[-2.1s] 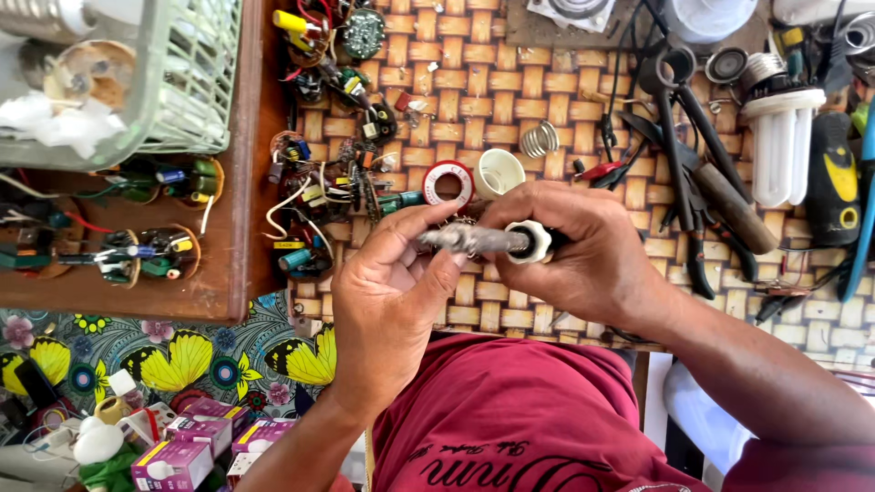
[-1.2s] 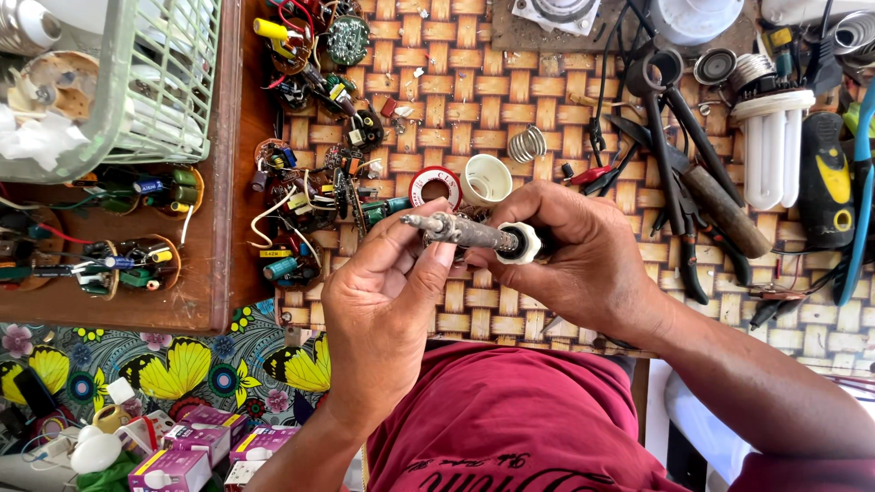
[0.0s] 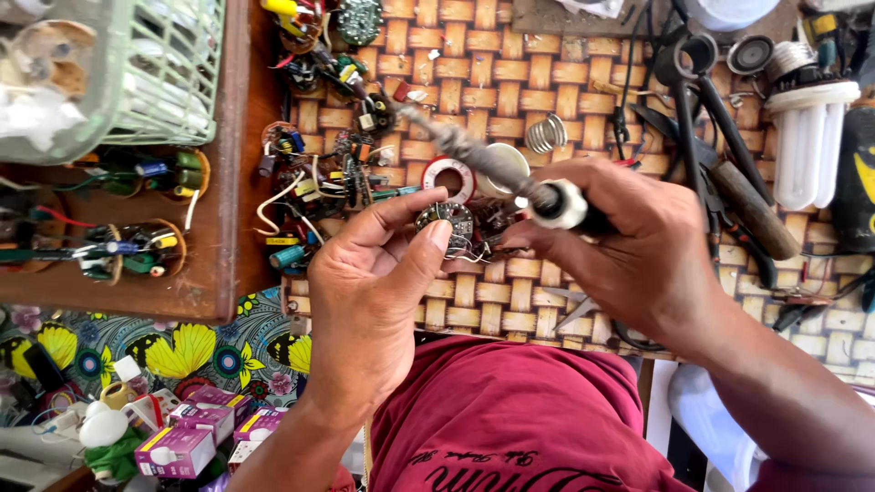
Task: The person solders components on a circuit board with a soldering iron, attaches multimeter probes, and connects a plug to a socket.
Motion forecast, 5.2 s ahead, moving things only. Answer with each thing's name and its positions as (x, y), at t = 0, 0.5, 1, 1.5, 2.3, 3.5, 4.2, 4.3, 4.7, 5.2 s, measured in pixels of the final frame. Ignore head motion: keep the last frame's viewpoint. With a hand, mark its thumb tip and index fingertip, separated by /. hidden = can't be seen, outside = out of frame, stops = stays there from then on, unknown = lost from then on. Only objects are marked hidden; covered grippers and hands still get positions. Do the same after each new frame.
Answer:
soldering iron with white collar and black handle: (550, 201) (570, 214) (559, 212) (521, 227) (523, 227) (528, 221) (583, 215) (583, 221) (589, 231) (585, 232)
small round green circuit board: (446, 225) (420, 208) (434, 212) (462, 230) (463, 227) (466, 217) (437, 213) stops
left hand: (441, 231)/(437, 196) (420, 217)/(405, 182) (435, 220)/(428, 183) (467, 231)/(461, 196) (469, 229)/(462, 188) (468, 223)/(464, 193) (438, 219)/(429, 185) stops
right hand: (504, 241)/(532, 191) (572, 232)/(582, 177) (530, 243)/(545, 193) (486, 242)/(506, 221) (494, 243)/(512, 231) (490, 238)/(516, 227) (581, 244)/(585, 180) (583, 243)/(592, 185) (587, 246)/(602, 196) (584, 246)/(598, 199)

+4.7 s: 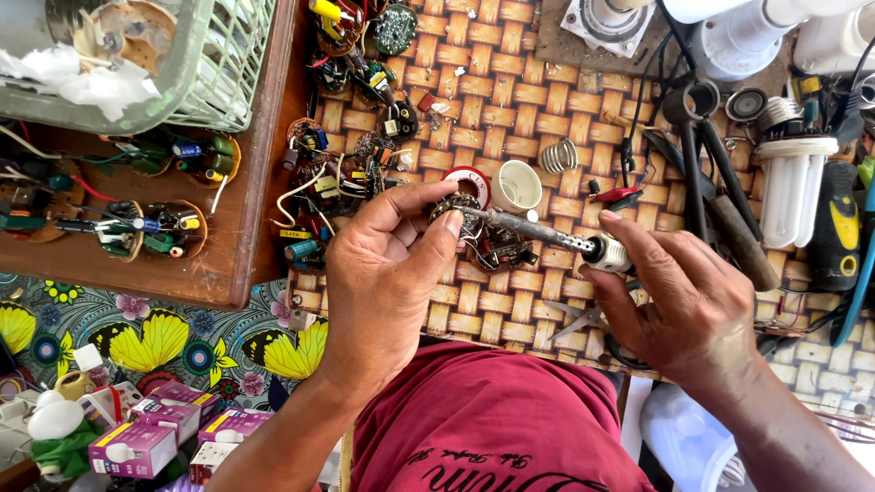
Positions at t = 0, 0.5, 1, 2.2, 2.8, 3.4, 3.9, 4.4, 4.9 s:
soldering iron with white collar and black handle: (596, 249) (592, 250) (585, 250) (585, 241) (580, 232) (610, 231) (572, 228) (610, 232) (606, 239)
small round green circuit board: (457, 217) (459, 217) (460, 219) (456, 207) (447, 196) (445, 228) (459, 228) (430, 210) (422, 224)
left hand: (456, 222)/(452, 190) (457, 222)/(457, 188) (458, 224)/(454, 193) (459, 215)/(449, 180) (448, 207)/(441, 169) (445, 238)/(435, 205) (458, 238)/(449, 208) (431, 219)/(426, 186) (423, 232)/(433, 199)
right hand: (593, 263)/(611, 218) (590, 263)/(606, 220) (580, 263)/(598, 221) (575, 257)/(602, 213) (574, 247)/(595, 203) (596, 249)/(618, 202) (568, 249)/(561, 203) (601, 252)/(619, 200) (597, 254)/(610, 212)

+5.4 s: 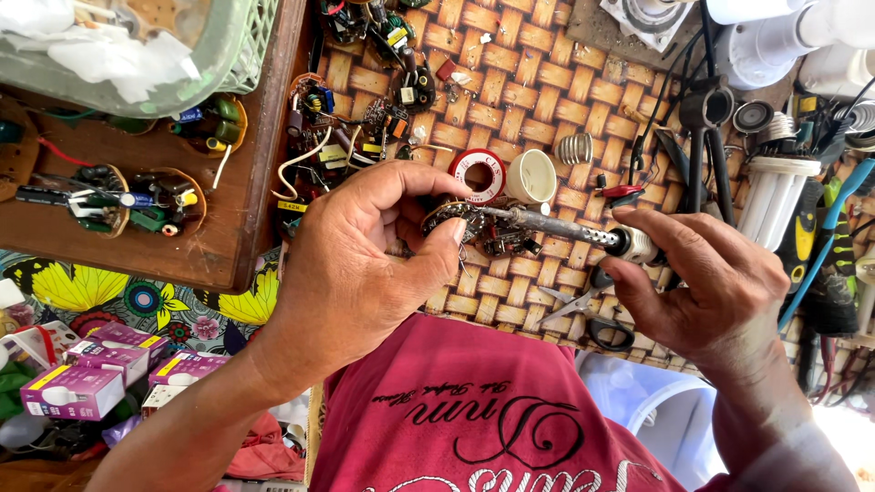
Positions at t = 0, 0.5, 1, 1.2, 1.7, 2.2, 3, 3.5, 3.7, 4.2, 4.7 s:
soldering iron with white collar and black handle: (619, 242) (615, 244) (624, 247) (625, 249) (621, 250) (623, 244) (627, 240) (625, 205) (574, 229) (553, 213) (559, 204)
small round green circuit board: (453, 221) (452, 226) (457, 229) (456, 229) (454, 232) (458, 238) (453, 241) (470, 229) (493, 216) (504, 205) (510, 203)
left hand: (455, 229)/(470, 196) (459, 236)/(471, 203) (461, 241)/(473, 205) (462, 241)/(473, 208) (459, 241)/(468, 211) (461, 250)/(468, 215) (454, 250)/(458, 219) (468, 235)/(466, 203) (489, 219)/(483, 192) (511, 212)/(499, 178) (515, 218)/(502, 178)
right hand: (609, 256)/(627, 214) (600, 254)/(625, 215) (611, 258)/(629, 225) (614, 261)/(630, 226) (608, 260)/(627, 223) (604, 250)/(636, 213) (605, 252)/(640, 211) (589, 239)/(622, 193) (528, 259)/(551, 239) (520, 228)/(536, 221) (528, 218)/(539, 215)

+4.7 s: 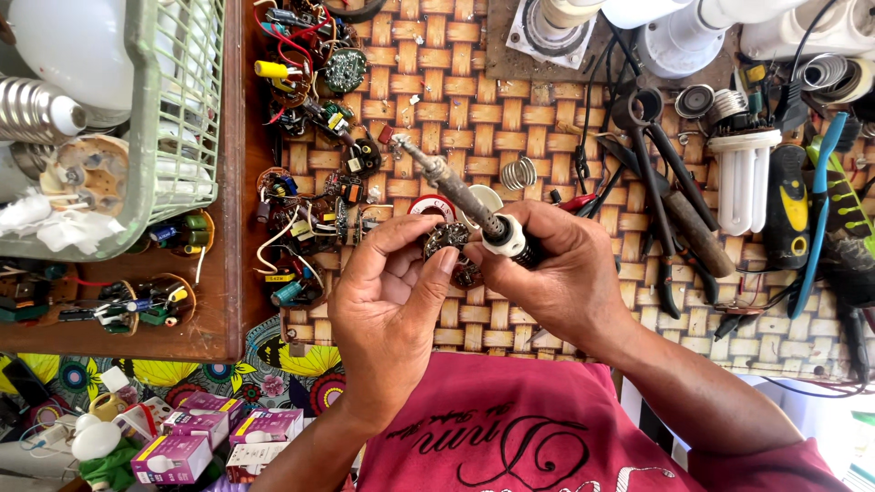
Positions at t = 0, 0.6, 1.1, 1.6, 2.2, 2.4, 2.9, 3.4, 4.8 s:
soldering iron with white collar and black handle: (499, 232) (498, 232) (492, 235) (549, 231) (593, 263) (589, 262) (581, 261) stops
small round green circuit board: (447, 243) (447, 242) (443, 241) (428, 261) (417, 274) (415, 274) (412, 275) (414, 275) (420, 268)
left hand: (446, 258)/(428, 226) (455, 252)/(431, 221) (450, 242)/(433, 217) (441, 263)/(433, 239) (427, 278)/(427, 254) (425, 279)/(424, 258) (423, 278)/(421, 259) (423, 279)/(418, 261) (432, 276)/(426, 248)
right hand: (473, 251)/(484, 246) (462, 253)/(489, 252) (461, 257)/(487, 253) (550, 258)/(539, 212) (590, 277)/(602, 228) (586, 274)/(597, 231) (578, 275)/(590, 230) (572, 269)/(580, 225) (573, 263)/(593, 230)

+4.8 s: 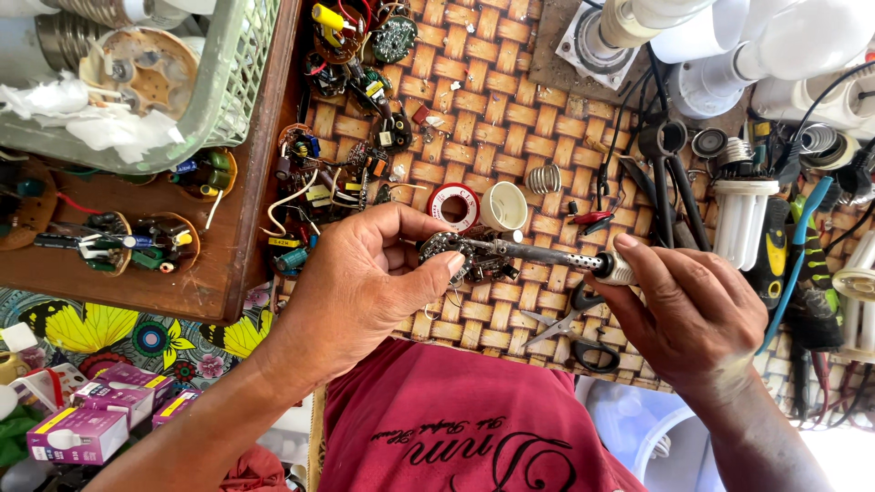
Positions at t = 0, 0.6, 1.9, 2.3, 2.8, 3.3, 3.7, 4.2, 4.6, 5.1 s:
soldering iron with white collar and black handle: (604, 265) (631, 242) (556, 237) (560, 236) (545, 245) (555, 248) (555, 253) (549, 252) (544, 253) (539, 257)
small round green circuit board: (444, 254) (446, 261) (503, 243) (503, 241) (498, 240) (503, 240) (506, 244) stops
left hand: (457, 264)/(452, 235) (455, 269)/(449, 242) (510, 251)/(500, 222) (503, 261)/(498, 221) (499, 264)/(484, 219) (502, 265)/(489, 219) (506, 271)/(492, 222) (501, 267)/(489, 230) (504, 262)/(488, 231) (499, 252)/(493, 220)
right hand: (594, 272)/(621, 243) (612, 246)/(651, 222) (518, 255)/(538, 243) (523, 253)/(539, 236) (508, 262)/(533, 252) (519, 267)/(543, 248) (516, 274)/(542, 250) (513, 267)/(540, 248) (513, 265)/(543, 236) (509, 270)/(538, 234)

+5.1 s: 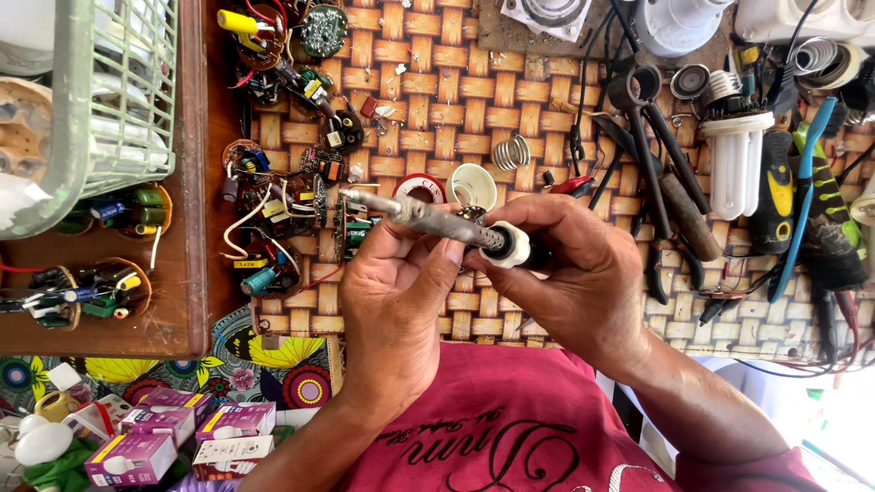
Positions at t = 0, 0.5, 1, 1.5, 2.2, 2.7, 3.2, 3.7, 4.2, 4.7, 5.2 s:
soldering iron with white collar and black handle: (500, 243) (511, 244) (564, 267) (517, 294) (536, 241) (529, 237) (523, 236) (528, 234) (600, 245) (592, 243) (583, 239)
small round green circuit board: (458, 238) (450, 236) (439, 222) (450, 214) (470, 221) (467, 222) (464, 224) (469, 228) (450, 219) stops
left hand: (457, 244)/(448, 211) (458, 243)/(440, 215) (430, 238)/(414, 210) (438, 227)/(427, 205) (463, 250)/(441, 216) (465, 245)/(443, 212) (464, 240)/(446, 210) (463, 236)/(451, 212) (442, 227)/(430, 205) stops
right hand: (471, 261)/(496, 219) (477, 261)/(503, 232) (507, 265)/(515, 266) (466, 298)/(468, 287) (490, 248)/(499, 236) (486, 243)/(498, 227) (483, 245)/(497, 227) (495, 282)/(519, 220) (596, 263)/(614, 216) (585, 256)/(605, 214) (577, 252)/(600, 215)

